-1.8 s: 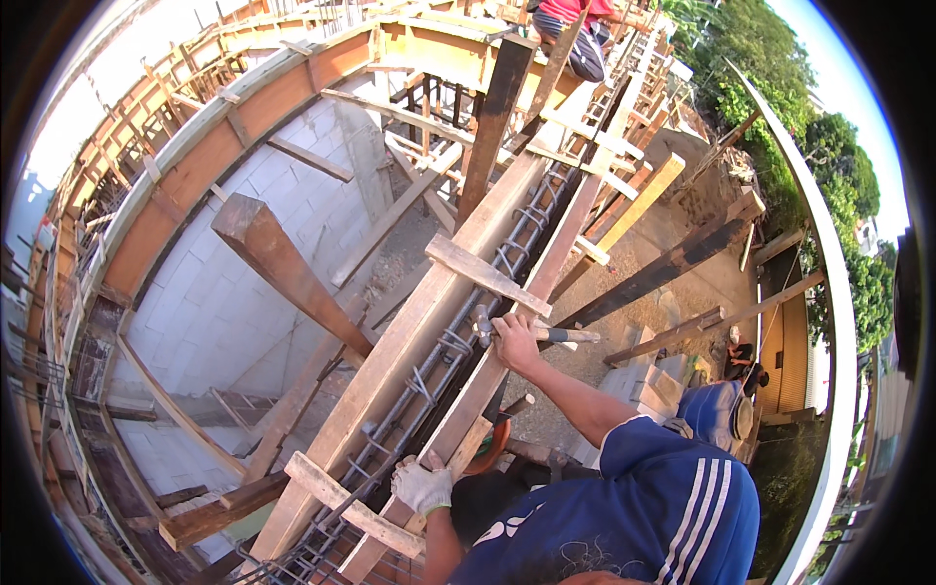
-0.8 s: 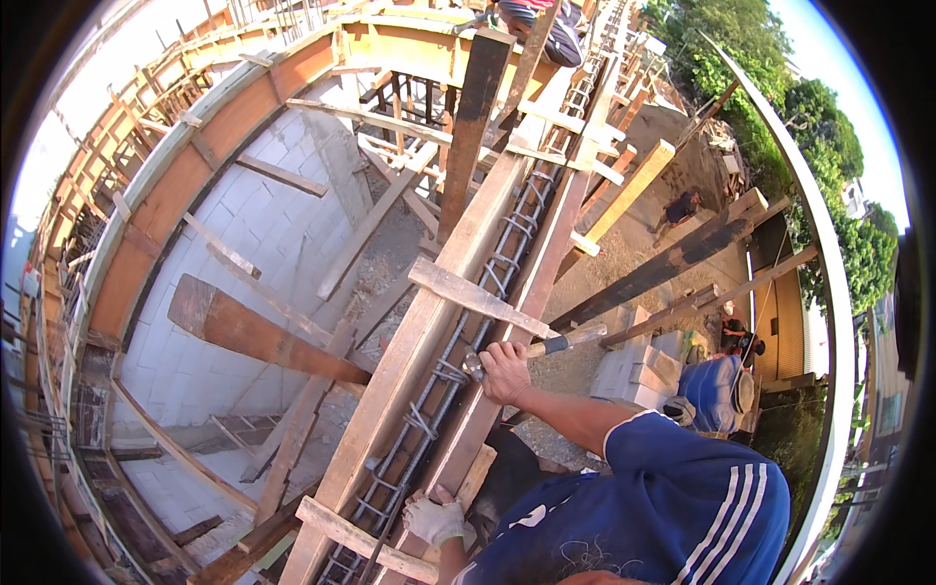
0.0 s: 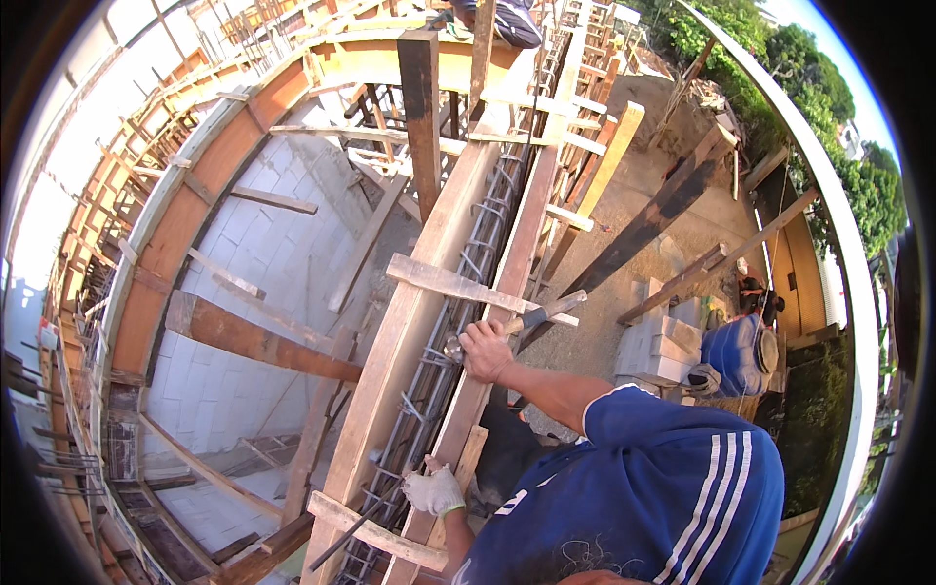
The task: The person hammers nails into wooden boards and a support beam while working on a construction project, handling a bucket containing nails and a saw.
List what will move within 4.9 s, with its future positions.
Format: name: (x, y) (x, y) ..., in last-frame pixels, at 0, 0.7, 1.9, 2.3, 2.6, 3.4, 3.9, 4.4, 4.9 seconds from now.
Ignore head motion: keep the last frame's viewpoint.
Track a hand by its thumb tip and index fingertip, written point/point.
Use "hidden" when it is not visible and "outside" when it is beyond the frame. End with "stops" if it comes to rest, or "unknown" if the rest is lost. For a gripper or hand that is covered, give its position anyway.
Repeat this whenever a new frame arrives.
left hand: (430, 456)/(410, 467) (448, 441)/(425, 449) stops

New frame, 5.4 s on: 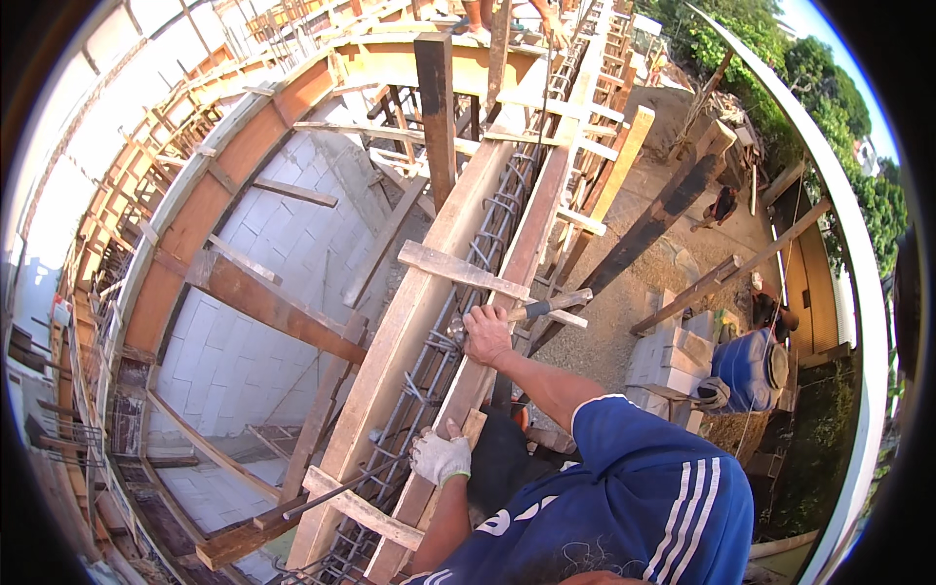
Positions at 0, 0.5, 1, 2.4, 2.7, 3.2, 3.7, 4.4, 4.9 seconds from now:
wooden-handled hammer with black tape: (519, 313) (520, 313) (521, 312) (520, 313) (522, 315) (523, 316) (524, 318) (550, 380) (555, 407)
right hand: (469, 334)/(468, 323) (467, 334)/(469, 323) (470, 334)/(470, 323) (470, 336)/(471, 323) (473, 337)/(473, 324) (473, 337)/(474, 324) (476, 336)/(477, 323) (541, 386)/(544, 370) (540, 418)/(555, 399)

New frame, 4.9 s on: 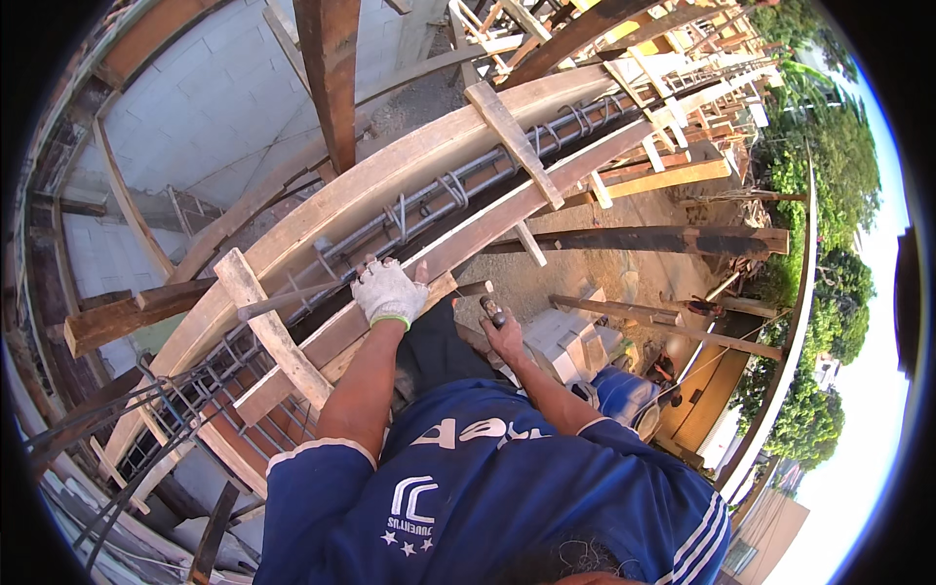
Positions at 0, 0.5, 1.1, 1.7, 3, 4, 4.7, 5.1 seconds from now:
wooden-handled hammer with black tape: (496, 316) (487, 327) (483, 327) (487, 326) (508, 357) (506, 354) (541, 276) (461, 189)
left hand: (417, 266)/(381, 264) (427, 267)/(388, 266) (422, 263)/(378, 248) (426, 262)/(379, 248) (411, 255)/(367, 245) (408, 253)/(366, 246) (414, 254)/(369, 249) (419, 253)/(374, 248)
right hand: (479, 318)/(498, 308) (475, 334)/(493, 326) (474, 337)/(492, 330) (479, 336)/(495, 329) (463, 328)/(475, 324) (463, 323)/(472, 322) (530, 244)/(545, 222) (449, 196)/(460, 182)

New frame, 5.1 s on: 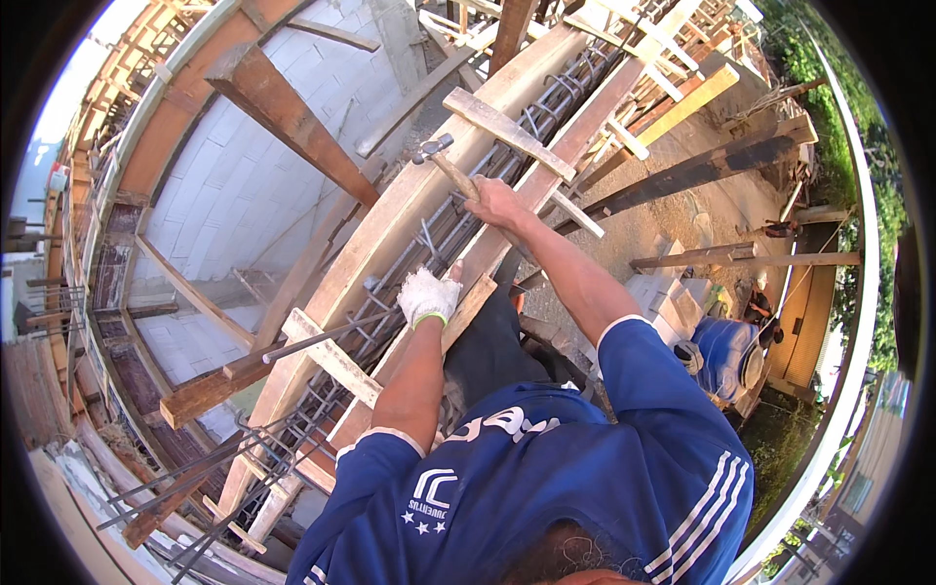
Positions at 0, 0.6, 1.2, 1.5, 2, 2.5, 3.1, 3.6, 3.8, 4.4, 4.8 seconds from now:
left hand: (459, 265)/(420, 272) (452, 263)/(414, 271) (446, 258)/(410, 265) (444, 259)/(409, 265) (445, 260)/(407, 262) (447, 232)/(423, 253) (450, 246)/(429, 261) stops
right hand: (470, 204)/(477, 187) (574, 341)/(583, 329) (579, 351)/(583, 345) (578, 355)/(582, 350) (574, 399)/(571, 393) (584, 388)/(581, 392) (640, 245)/(636, 246) (559, 201)/(568, 206) (549, 195)/(554, 203) (537, 181)/(557, 195) (535, 182)/(558, 198)

